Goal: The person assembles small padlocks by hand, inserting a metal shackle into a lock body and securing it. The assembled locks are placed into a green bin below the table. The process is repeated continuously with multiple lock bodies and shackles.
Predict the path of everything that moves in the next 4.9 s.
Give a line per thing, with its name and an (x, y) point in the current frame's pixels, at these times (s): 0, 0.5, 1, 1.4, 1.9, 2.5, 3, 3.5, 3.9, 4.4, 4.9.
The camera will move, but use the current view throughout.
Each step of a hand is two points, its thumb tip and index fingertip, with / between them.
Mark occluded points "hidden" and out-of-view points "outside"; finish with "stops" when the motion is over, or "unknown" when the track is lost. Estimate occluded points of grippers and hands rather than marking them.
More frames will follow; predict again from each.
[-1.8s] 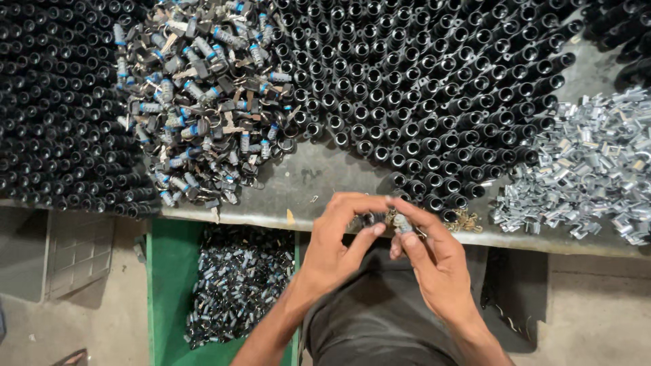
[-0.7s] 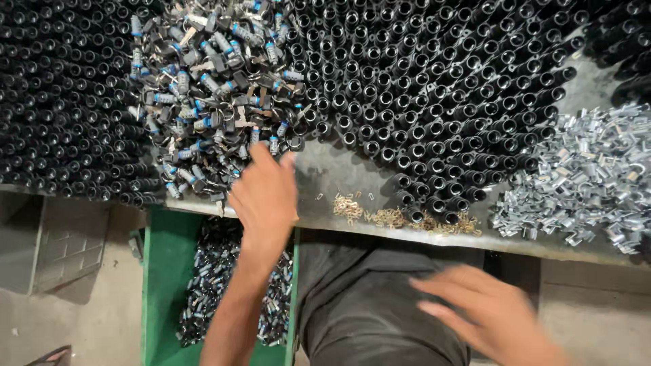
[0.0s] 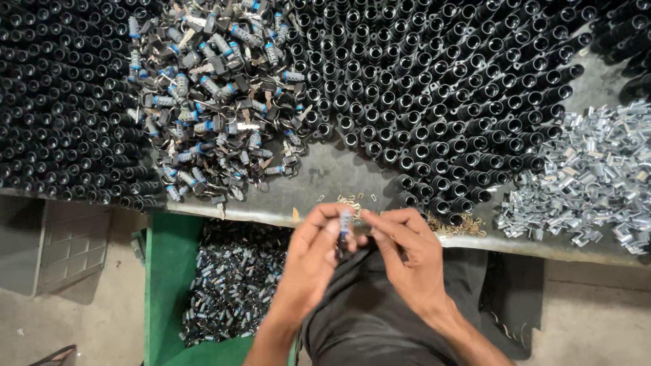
grey and blue lock cylinder with key: (345, 226) (371, 226) (422, 233) (395, 217) (377, 226) hidden hidden hidden hidden hidden hidden
black tubular lock housing: (351, 140) (351, 140) (351, 140) (358, 213) (357, 225) (368, 233) hidden hidden hidden hidden hidden
grey and blue lock cylinder with key: (276, 170) (276, 170) (276, 170) (276, 170) (276, 170) (276, 170) (275, 170) (274, 170) (315, 208) (338, 229) (356, 235)
left hand: (335, 221)/(349, 211) (360, 233)/(366, 222) (363, 161)/(353, 149) (378, 211)/(356, 200) (365, 230)/(375, 210) (365, 235)/(377, 217) (283, 195)/(280, 182) (273, 178)/(264, 169) (314, 204)/(320, 188) (335, 228)/(341, 219) (350, 235)/(356, 228)
right hand: (376, 234)/(368, 219) (386, 236)/(392, 225) (423, 245)/(409, 231) (402, 228)/(391, 206) (387, 237)/(382, 223) (374, 244)/(378, 235) (429, 307)/(421, 277) (370, 238)/(371, 226) (368, 230)/(376, 226) (368, 229)/(372, 225) (374, 239)/(375, 232)

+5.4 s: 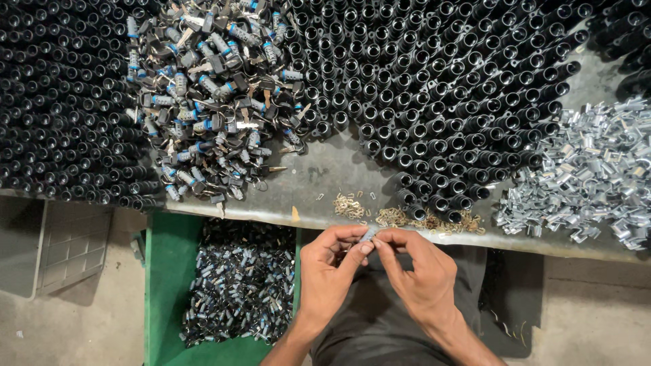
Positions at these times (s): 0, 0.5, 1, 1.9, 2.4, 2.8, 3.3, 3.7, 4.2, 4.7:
grey and blue lock cylinder with key: (368, 235) (474, 279) (421, 243) hidden hidden hidden hidden hidden hidden hidden
black tubular lock housing: (418, 212) (418, 212) (385, 254) (385, 246) (438, 263) (483, 329) hidden hidden hidden hidden
grey and blue lock cylinder with key: (292, 136) (292, 136) (292, 136) (292, 136) (292, 136) (292, 136) (280, 140) (328, 204) (374, 228) (390, 222)
left hand: (367, 245)/(365, 229) (407, 241)/(399, 225) (407, 251)/(387, 238) (363, 248)/(383, 231) (411, 277)/(416, 242) (375, 239)/(377, 210) (283, 146)/(275, 145) (316, 205)/(323, 196) (367, 237)/(368, 227) (380, 233)/(383, 226)
right hand: (382, 242)/(388, 235) (472, 281)/(458, 269) (429, 255)/(419, 231) (385, 258)/(383, 243) (423, 274)/(426, 257) (497, 318)/(497, 305) (365, 238)/(362, 225) (379, 236)/(376, 225) (386, 234)/(394, 225) (399, 231)/(407, 225)

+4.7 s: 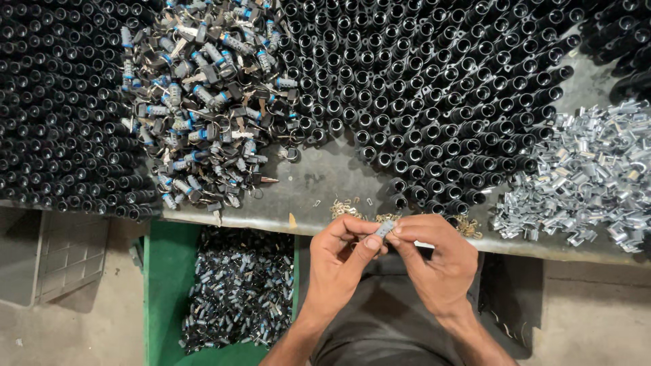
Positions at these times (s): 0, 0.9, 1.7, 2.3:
grey and blue lock cylinder with key: (384, 229) (405, 231) (384, 240) hidden
black tubular lock housing: (318, 135) (316, 144) (370, 244) hidden
left hand: (375, 239)/(378, 232) (328, 146)/(315, 137) (372, 241)/(383, 225) (366, 251)/(363, 249)
right hand: (394, 237)/(403, 231) (400, 238)/(386, 235) (383, 248)/(395, 236) (495, 322)/(487, 298)

